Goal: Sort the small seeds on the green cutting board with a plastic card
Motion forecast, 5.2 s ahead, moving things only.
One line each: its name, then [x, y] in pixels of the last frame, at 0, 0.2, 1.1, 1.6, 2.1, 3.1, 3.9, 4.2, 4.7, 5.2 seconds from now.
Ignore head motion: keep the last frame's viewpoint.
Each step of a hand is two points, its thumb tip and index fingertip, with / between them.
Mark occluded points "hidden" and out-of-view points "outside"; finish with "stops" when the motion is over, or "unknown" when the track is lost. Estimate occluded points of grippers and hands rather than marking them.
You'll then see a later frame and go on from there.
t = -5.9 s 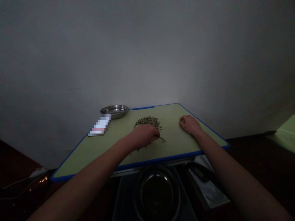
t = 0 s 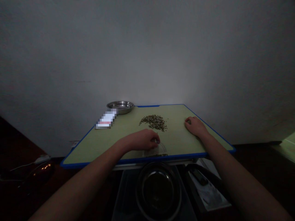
clear plastic protractor card: [156, 149] [157, 149] [159, 146] [157, 146] [161, 148] [162, 151] [158, 131] [149, 117] [134, 118] [145, 119]
left hand: [156, 146]/[159, 145] [156, 146]/[160, 145] [156, 146]/[159, 146] [154, 144]/[157, 144] [160, 146]/[162, 147] [162, 148]/[164, 150] [156, 130]/[158, 131] [149, 117]/[150, 117] [133, 116]/[134, 119] [147, 119]/[146, 120]

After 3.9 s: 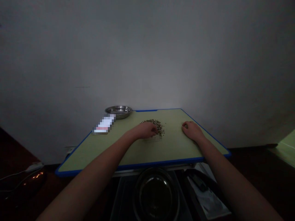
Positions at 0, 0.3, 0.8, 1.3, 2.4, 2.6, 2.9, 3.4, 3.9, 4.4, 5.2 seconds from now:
clear plastic protractor card: [156, 136] [147, 122] [132, 123] [143, 124] [148, 140] [147, 140] [139, 139] [131, 148] [137, 150] [140, 150] [148, 150]
pile of small seeds: [157, 126] [157, 126] [157, 126] [153, 126] [156, 138] [157, 138] [157, 139] [157, 139] [157, 138] stops
left hand: [154, 136]/[156, 136] [147, 122]/[149, 122] [132, 121]/[132, 123] [145, 124]/[145, 125] [151, 137]/[154, 138] [149, 136]/[153, 137] [139, 135]/[142, 136] [134, 146]/[137, 147] [142, 146]/[144, 148] [144, 147]/[146, 149] [150, 146]/[151, 149]

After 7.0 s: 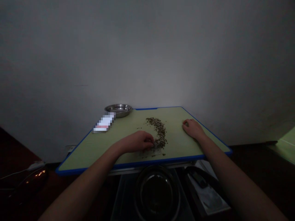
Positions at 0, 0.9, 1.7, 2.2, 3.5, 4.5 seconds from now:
clear plastic protractor card: [151, 149] [156, 153] [155, 149] [143, 151] [149, 147] [133, 131]
left hand: [152, 147]/[153, 150] [159, 149]/[159, 152] [154, 147]/[155, 150] [145, 150]/[144, 153] [149, 148]/[150, 151] [133, 130]/[132, 131]

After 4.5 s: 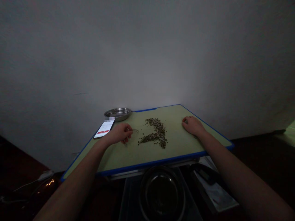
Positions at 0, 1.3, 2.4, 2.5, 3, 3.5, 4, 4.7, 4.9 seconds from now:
clear plastic protractor card: [133, 134] [139, 130] [130, 140] [130, 140] [127, 140] [127, 141] [130, 144] [135, 149] [137, 150]
left hand: [133, 133]/[132, 133] [135, 129]/[138, 129] [127, 141]/[129, 141] [128, 141]/[130, 141] [124, 139]/[127, 136] [125, 141]/[128, 138] [129, 139]/[133, 138] [134, 145]/[137, 143] [138, 145]/[140, 144]

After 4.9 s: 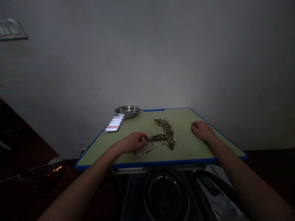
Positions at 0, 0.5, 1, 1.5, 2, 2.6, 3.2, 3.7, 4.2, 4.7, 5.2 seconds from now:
clear plastic protractor card: [145, 148] [154, 150] [159, 153] [164, 156] [164, 148] [156, 139] [175, 125] [181, 132] [180, 134] [178, 132] [178, 132]
left hand: [146, 143]/[148, 142] [155, 146]/[157, 145] [160, 150]/[163, 148] [164, 153]/[169, 153] [159, 149]/[168, 143] [159, 142]/[155, 136] [147, 147]/[147, 141] [147, 146]/[143, 138] [145, 147]/[141, 138] stops
right hand: [192, 127]/[192, 126] [193, 127]/[192, 126] [193, 127]/[193, 126] [193, 127]/[193, 126] [194, 126]/[193, 126] [158, 143]/[154, 137] [178, 128]/[182, 127] [185, 129]/[188, 133] [181, 131]/[182, 134] [179, 131]/[181, 135] [181, 130]/[182, 135]

